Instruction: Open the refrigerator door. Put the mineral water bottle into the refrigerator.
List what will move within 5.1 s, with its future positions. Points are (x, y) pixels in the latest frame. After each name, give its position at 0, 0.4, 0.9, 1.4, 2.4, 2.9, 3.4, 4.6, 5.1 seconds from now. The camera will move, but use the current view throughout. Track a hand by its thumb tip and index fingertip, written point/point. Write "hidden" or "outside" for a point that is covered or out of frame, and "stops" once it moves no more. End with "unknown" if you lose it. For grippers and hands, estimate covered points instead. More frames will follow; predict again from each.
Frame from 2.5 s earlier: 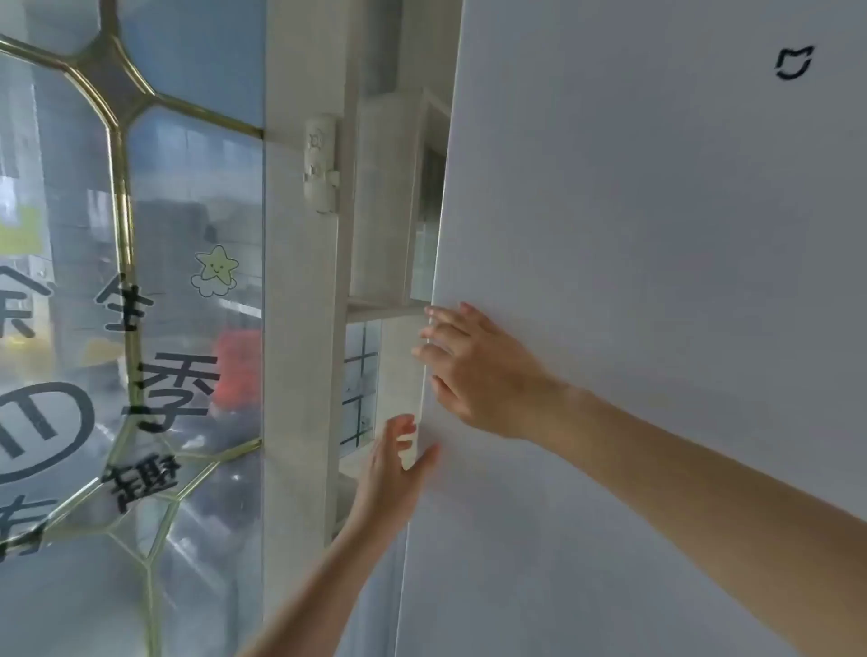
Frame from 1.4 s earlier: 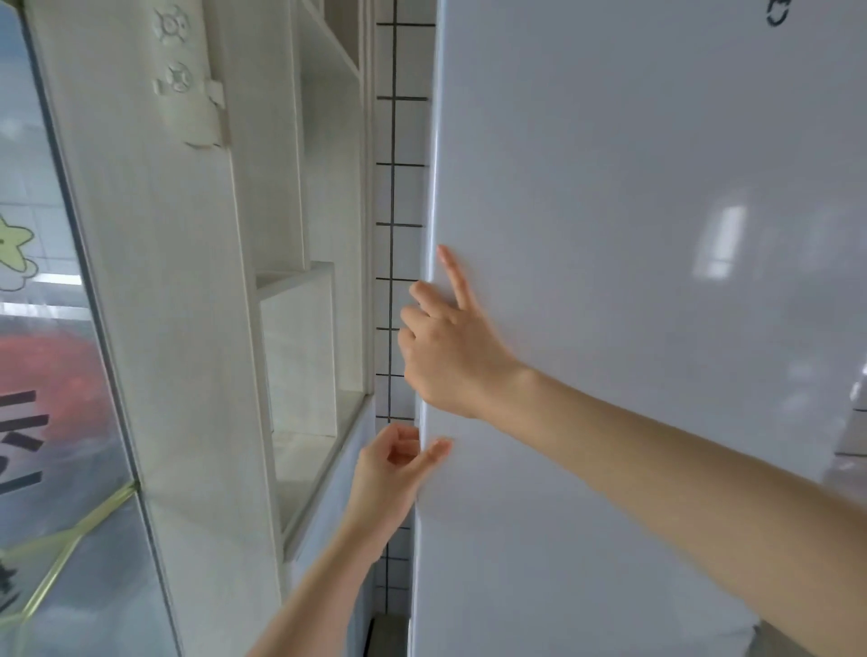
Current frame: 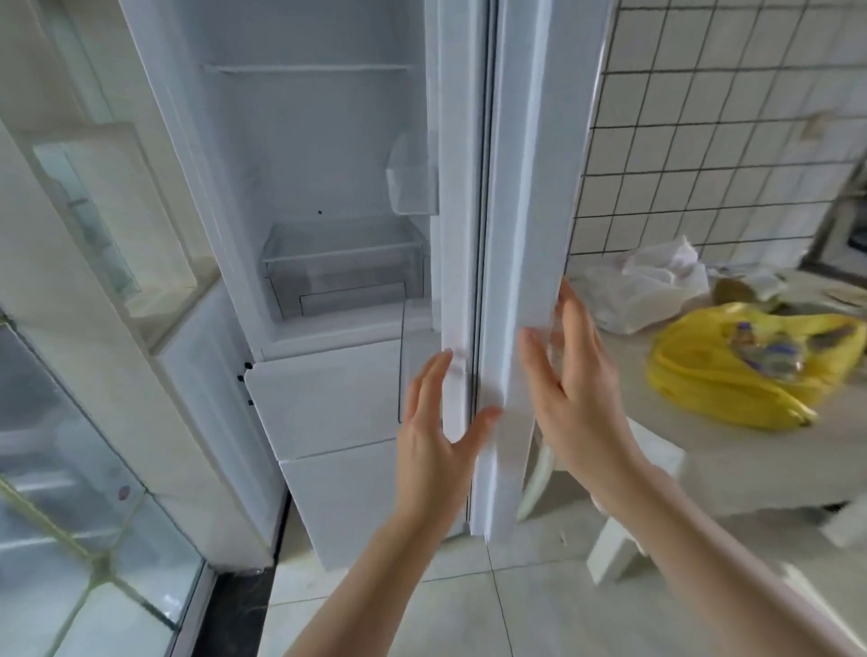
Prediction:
white upper refrigerator door: (501, 230) (558, 265) (598, 291) (614, 282) (632, 298) (632, 298) (632, 298) hidden hidden
left hand: (497, 406)/(455, 350) (572, 438)/(546, 377) (618, 457)/(608, 399) (682, 462)/(668, 409) (730, 491)/(741, 470) (776, 484)/(783, 473) (784, 415)/(786, 410) (754, 373)/(734, 374) (716, 403)/(704, 388)
right hand: (525, 327)/(546, 272) (598, 400)/(643, 355) (675, 396)/(695, 366) (722, 368)/(735, 341) (812, 431)/(806, 412) (839, 479)/(835, 468) (814, 412)/(807, 407) (794, 396)/(783, 397) (831, 425)/(818, 428)

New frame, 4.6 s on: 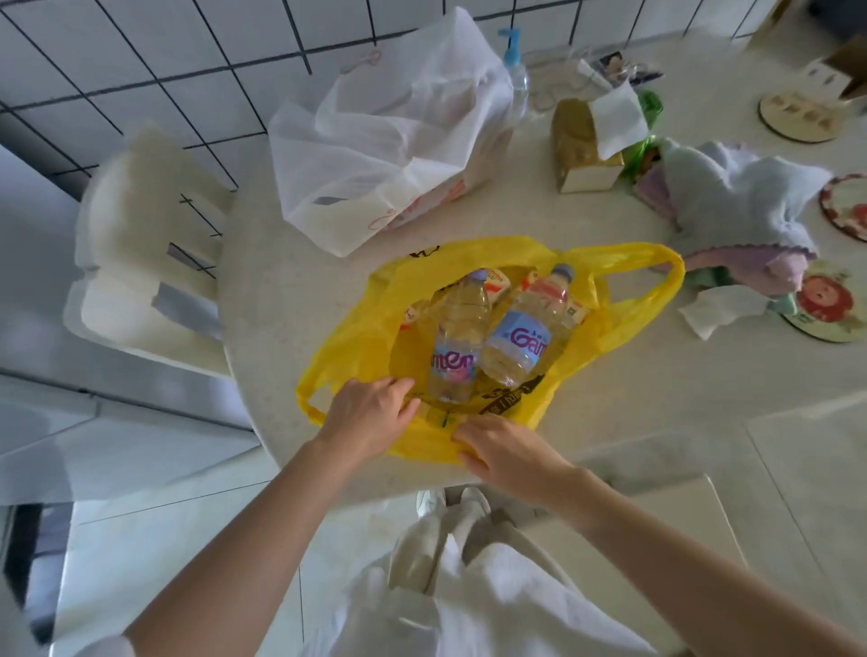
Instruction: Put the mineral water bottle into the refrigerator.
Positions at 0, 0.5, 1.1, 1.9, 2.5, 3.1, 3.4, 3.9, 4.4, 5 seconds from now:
blue-capped water bottle with pink and blue label: (459, 339) (459, 339) (459, 339) (459, 339) (459, 339) (464, 327) (465, 331) (434, 325) (389, 399) outside
blue-capped water bottle with blue label: (527, 328) (527, 328) (527, 328) (527, 328) (527, 328) (524, 328) (525, 328) (526, 347) (520, 404) outside
left hand: (420, 394)/(414, 375) (370, 430)/(366, 397) (385, 358)/(359, 311) (379, 337)/(358, 296) (405, 308)/(402, 272) (493, 335)/(447, 317) (486, 344)/(446, 314) (465, 325)/(414, 300) (407, 384)/(389, 365) outside/(331, 652)
right hand: (457, 449)/(454, 436) (531, 463)/(516, 461) (516, 302)/(510, 271) (549, 241)/(548, 248) (593, 213)/(583, 225) (509, 300)/(561, 316) (497, 304)/(558, 318) (495, 348)/(549, 323) (492, 406)/(529, 382) outside/(477, 641)

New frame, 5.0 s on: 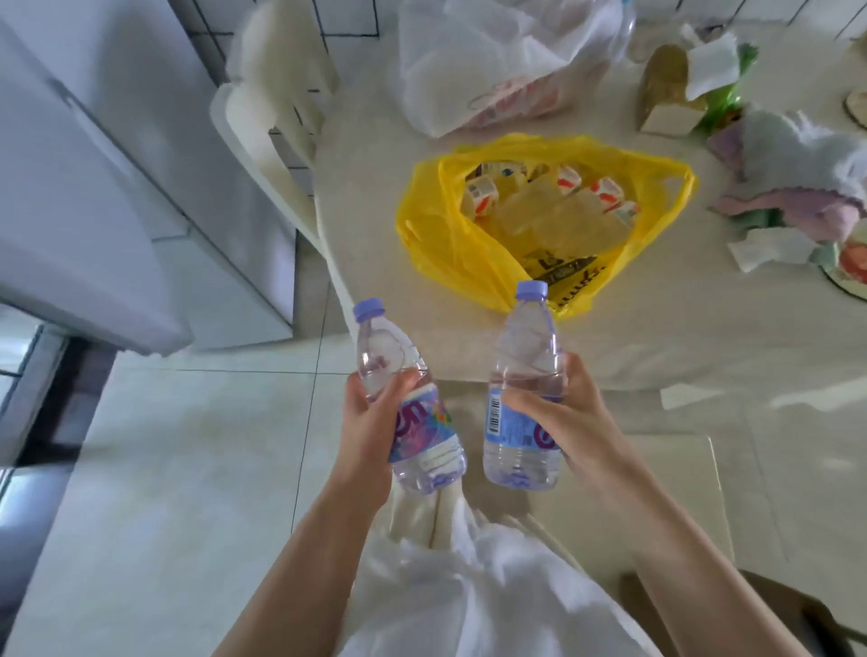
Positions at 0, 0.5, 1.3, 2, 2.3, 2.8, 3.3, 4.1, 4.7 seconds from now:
blue-capped water bottle with pink and blue label: (406, 400) (247, 588) outside outside outside outside outside outside outside
blue-capped water bottle with blue label: (526, 387) (344, 536) outside outside outside outside outside outside outside
left hand: (425, 373)/(395, 368) (236, 578)/(200, 565) outside outside outside outside outside outside outside
right hand: (499, 401)/(521, 367) (286, 590)/(329, 498) outside outside outside outside outside outside outside

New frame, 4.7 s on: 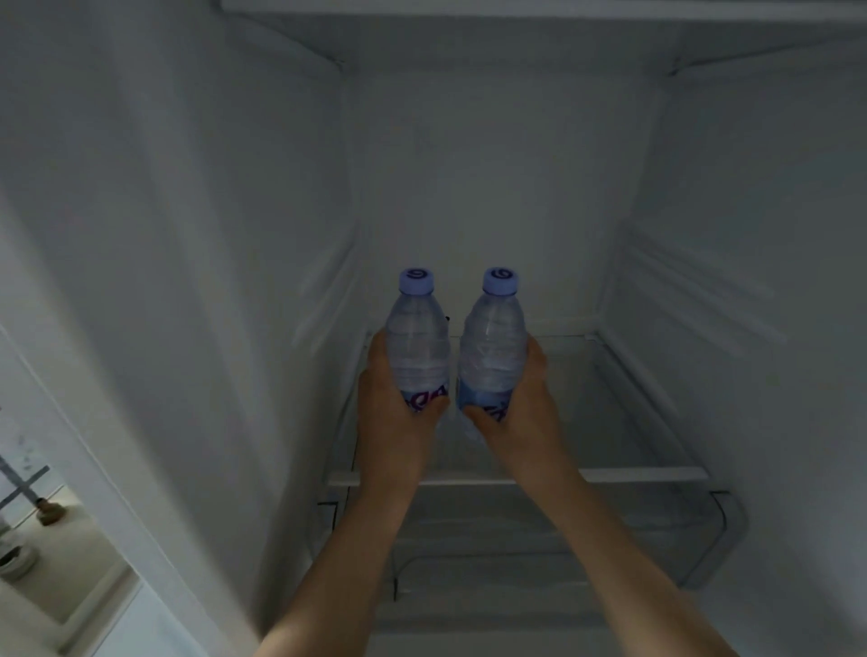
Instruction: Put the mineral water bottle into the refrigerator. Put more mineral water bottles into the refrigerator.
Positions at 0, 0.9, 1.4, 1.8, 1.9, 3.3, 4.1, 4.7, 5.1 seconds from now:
blue-capped water bottle with pink and blue label: (417, 352) (395, 291) (393, 288) (391, 291) (391, 291) hidden hidden hidden hidden
blue-capped water bottle with blue label: (492, 352) (452, 290) (451, 289) (451, 292) (451, 292) hidden hidden hidden hidden
left hand: (445, 384)/(398, 331) (423, 326)/(386, 293) (409, 337)/(387, 326) (429, 383)/(421, 362) (434, 411)/(432, 392) unknown
right hand: (464, 400)/(510, 336) (434, 327)/(464, 292) (438, 346)/(466, 323) (474, 376)/(497, 339) (486, 396)/(507, 356) unknown

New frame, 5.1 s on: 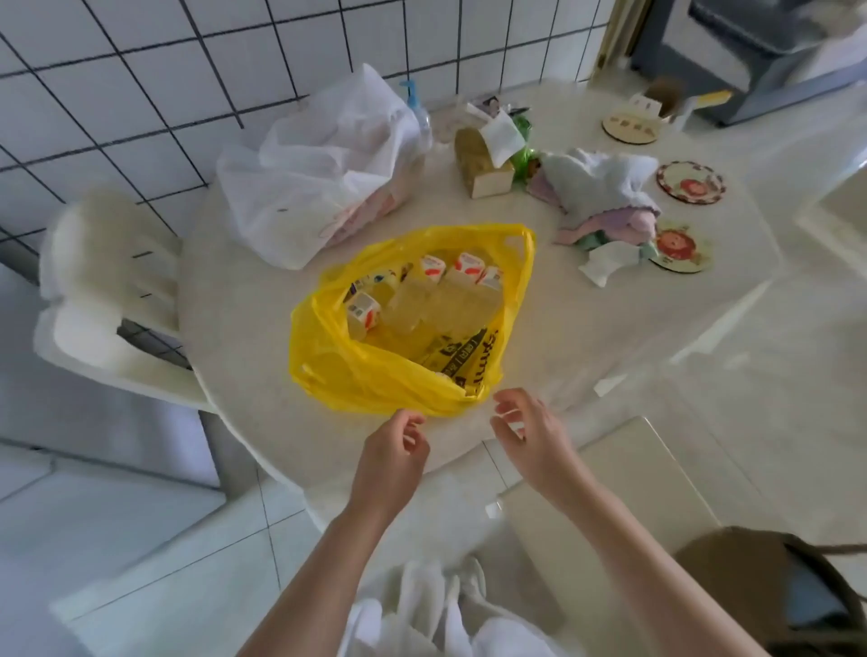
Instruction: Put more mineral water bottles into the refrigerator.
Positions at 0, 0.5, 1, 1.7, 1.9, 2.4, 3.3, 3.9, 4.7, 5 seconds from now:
white-capped Wahaha water bottle with red label: (413, 295) (413, 295) (422, 288) (407, 314) (409, 314) (399, 320) (402, 344) (397, 520) outside outside
white-capped Wahaha water bottle with red label: (452, 291) (452, 291) (456, 286) (458, 283) (459, 285) (461, 284) (472, 339) (506, 496) outside outside
left hand: (419, 432)/(425, 421) (411, 308)/(406, 293) (425, 289)/(406, 265) (417, 323)/(392, 282) (421, 324)/(392, 282) (410, 312)/(380, 288) (416, 347)/(397, 336) (429, 568)/(393, 516) outside outside
right hand: (494, 421)/(492, 402) (475, 301)/(481, 291) (450, 264)/(470, 260) (427, 286)/(472, 253) (432, 288)/(471, 255) (449, 283)/(469, 251) (461, 322)/(457, 327) (507, 530)/(483, 498) outside outside

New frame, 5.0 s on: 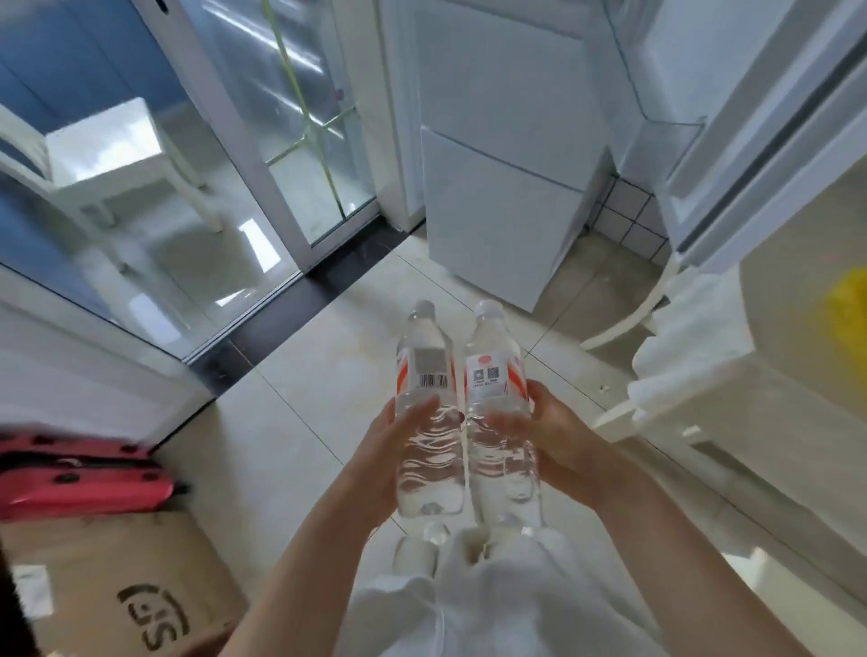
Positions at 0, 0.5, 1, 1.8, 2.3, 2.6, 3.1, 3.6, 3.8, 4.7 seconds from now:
white-capped Wahaha water bottle with red label: (428, 410) (347, 323) (376, 157) outside outside outside outside outside outside outside
white-capped Wahaha water bottle with red label: (500, 413) (417, 307) (441, 149) outside outside outside outside outside outside outside
left hand: (449, 394)/(455, 399) (342, 284)/(360, 314) (378, 127)/(377, 157) outside outside outside outside outside outside outside
right hand: (478, 419)/(484, 388) (397, 291)/(400, 298) (420, 130)/(432, 141) outside outside outside outside outside outside outside

